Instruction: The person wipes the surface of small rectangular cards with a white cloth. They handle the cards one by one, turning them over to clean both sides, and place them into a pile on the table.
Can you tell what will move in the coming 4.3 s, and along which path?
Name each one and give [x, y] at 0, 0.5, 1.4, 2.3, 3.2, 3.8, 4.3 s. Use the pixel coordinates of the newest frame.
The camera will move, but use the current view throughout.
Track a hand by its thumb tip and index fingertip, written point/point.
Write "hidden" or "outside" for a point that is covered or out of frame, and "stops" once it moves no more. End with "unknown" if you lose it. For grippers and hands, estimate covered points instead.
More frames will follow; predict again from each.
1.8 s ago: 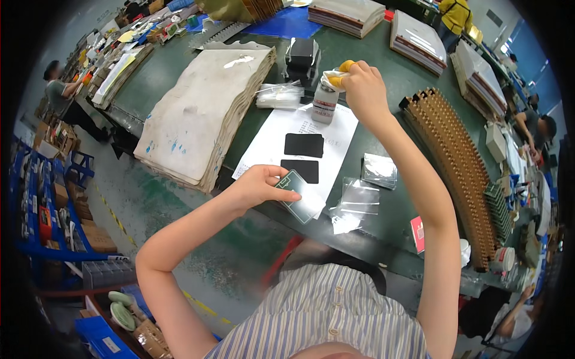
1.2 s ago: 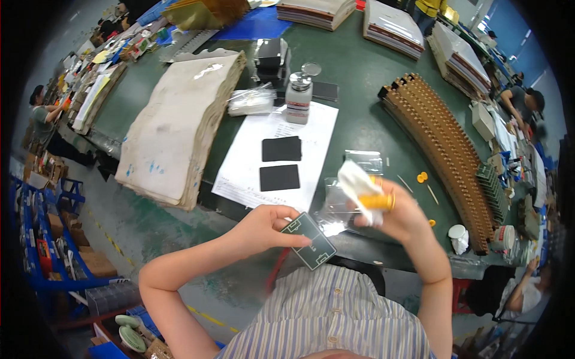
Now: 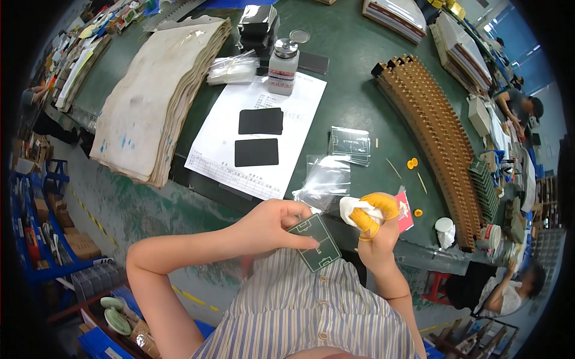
green soccer-pitch card with cream back: [314, 243] [312, 243] [304, 227] [311, 215] [318, 226] [316, 222] [321, 213]
white wiping cloth: [358, 212] [334, 221] [347, 238] [372, 222] [363, 225] [355, 242] [370, 240]
left hand: [313, 248]/[311, 236] [312, 247]/[310, 233] [303, 228]/[301, 216] [313, 221]/[306, 201] [321, 235]/[325, 218] [320, 232]/[321, 212] [319, 210]/[319, 201]
right hand: [354, 224]/[347, 211] [334, 233]/[326, 223] [344, 248]/[342, 239] [381, 231]/[370, 213] [357, 231]/[357, 221] [350, 249]/[348, 239] [359, 244]/[363, 235]

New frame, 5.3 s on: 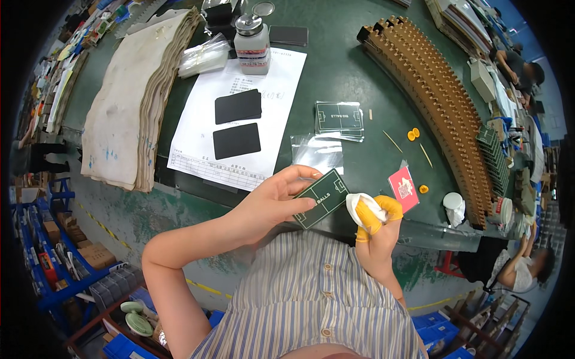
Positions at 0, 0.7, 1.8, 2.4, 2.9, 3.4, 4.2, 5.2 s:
green soccer-pitch card with cream back: [319, 198] [320, 188] [318, 195] [336, 219] [342, 228] [354, 227] [362, 229] [365, 266]
white wiping cloth: [364, 209] [321, 241] [363, 230] [414, 212] [401, 209] [392, 216] [400, 228] [375, 211]
left hand: [316, 203]/[323, 179] [312, 195]/[313, 172] [313, 199]/[311, 177] [321, 183]/[341, 196] [343, 242]/[355, 199] [350, 234]/[355, 171] [349, 232]/[365, 175] [354, 267]/[379, 195]
right hand: [362, 223]/[357, 204] [329, 252]/[311, 240] [362, 237]/[355, 229] [407, 219]/[416, 202] [387, 223]/[403, 195] [369, 234]/[386, 205] [369, 240]/[395, 217] [379, 210]/[388, 204]

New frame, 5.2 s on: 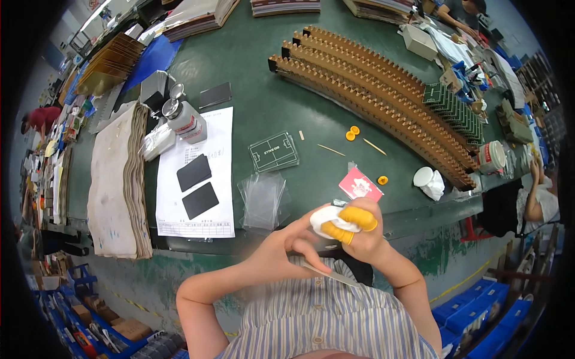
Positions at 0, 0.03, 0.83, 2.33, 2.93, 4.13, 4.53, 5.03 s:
green soccer-pitch card with cream back: [330, 275] [331, 275] [322, 278] [285, 243] [286, 234] [294, 230] [296, 229] [289, 231]
white wiping cloth: [330, 221] [331, 220] [318, 212] [319, 176] [307, 193] [299, 247] [315, 244] [341, 239]
left hand: [319, 278]/[322, 206] [320, 278]/[323, 205] [310, 278]/[303, 201] [260, 247]/[268, 239] [253, 229]/[228, 191] [284, 237]/[284, 207] [286, 240]/[285, 208] [280, 239]/[279, 204]
right hand: [336, 218]/[337, 211] [336, 218]/[334, 211] [319, 219]/[314, 209] [318, 199]/[309, 178] [292, 228]/[296, 182] [311, 256]/[304, 250] [327, 255]/[320, 248] [347, 245]/[332, 242]

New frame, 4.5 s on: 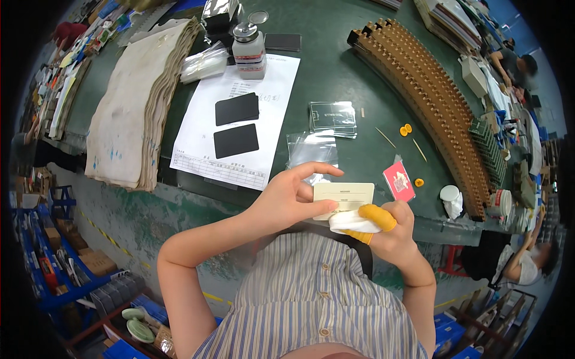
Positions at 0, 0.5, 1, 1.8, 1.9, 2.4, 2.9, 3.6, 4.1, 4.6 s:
green soccer-pitch card with cream back: [343, 201] [340, 200] [336, 196] [333, 194] [333, 195] [339, 197] [335, 197] [324, 198] [325, 203] [334, 208]
white wiping cloth: [351, 223] [375, 225] [385, 221] [392, 207] [389, 209] [358, 220] [384, 223] [352, 219] [354, 226] [354, 232]
left hand: [331, 210]/[336, 177] [330, 206]/[335, 170] [327, 201]/[330, 170] [325, 198]/[328, 174] [325, 199]/[329, 175] [331, 202]/[335, 179] [326, 200]/[327, 171] [313, 201]/[315, 172] [314, 207]/[316, 176] [322, 213]/[324, 181]
right hand: [358, 236]/[357, 227] [376, 232]/[369, 225] [385, 226]/[376, 217] [390, 208]/[381, 196] [381, 214]/[379, 200] [364, 231]/[366, 223] [379, 228]/[382, 222] [357, 224]/[350, 217] [353, 232]/[358, 223] [355, 242]/[361, 233]

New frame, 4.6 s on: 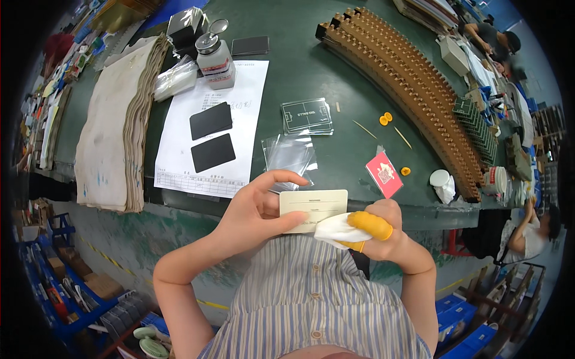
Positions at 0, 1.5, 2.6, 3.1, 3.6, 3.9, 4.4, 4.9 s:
green soccer-pitch card with cream back: [314, 211] [310, 184] [329, 202] [332, 214] [324, 207] [320, 195] [320, 187] [326, 182]
white wiping cloth: [340, 231] [397, 214] [408, 203] [383, 200] [371, 202] [389, 202] [385, 198] [399, 198]
left hand: [301, 217]/[300, 184] [301, 194]/[293, 161] [339, 200]/[335, 163] [344, 214]/[342, 162] [336, 205]/[333, 158] [332, 190]/[327, 151] [330, 179]/[325, 142] [330, 167]/[322, 140]
right hand: [343, 241]/[346, 232] [388, 217]/[382, 204] [393, 207]/[394, 191] [376, 204]/[368, 188] [370, 204]/[363, 190] [381, 204]/[377, 188] [379, 204]/[375, 185] [386, 202]/[393, 183]

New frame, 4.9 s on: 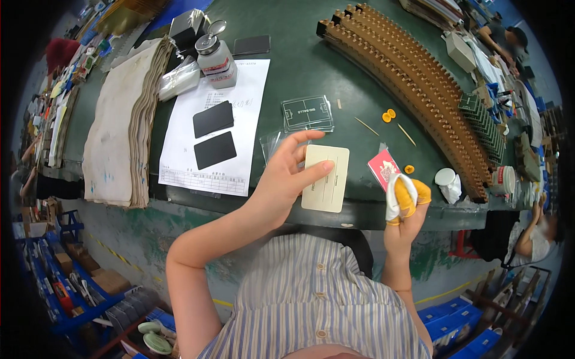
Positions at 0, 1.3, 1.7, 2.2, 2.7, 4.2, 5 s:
green soccer-pitch card with cream back: [325, 179] [364, 195] [359, 195] [305, 197] [319, 201] [386, 181] [389, 185]
white wiping cloth: [399, 197] [433, 186] stops
left hand: [329, 164]/[322, 137] [370, 190]/[363, 156] [367, 188]/[359, 155] [307, 189]/[292, 156] [323, 195]/[311, 162] [371, 185]/[390, 158] [378, 193]/[380, 154]
right hand: [389, 201]/[395, 182] [433, 200]/[406, 170] [427, 201]/[416, 173] [448, 187]/[425, 168] [430, 188]/[443, 174] [431, 199]/[429, 168] [434, 212]/[448, 188]

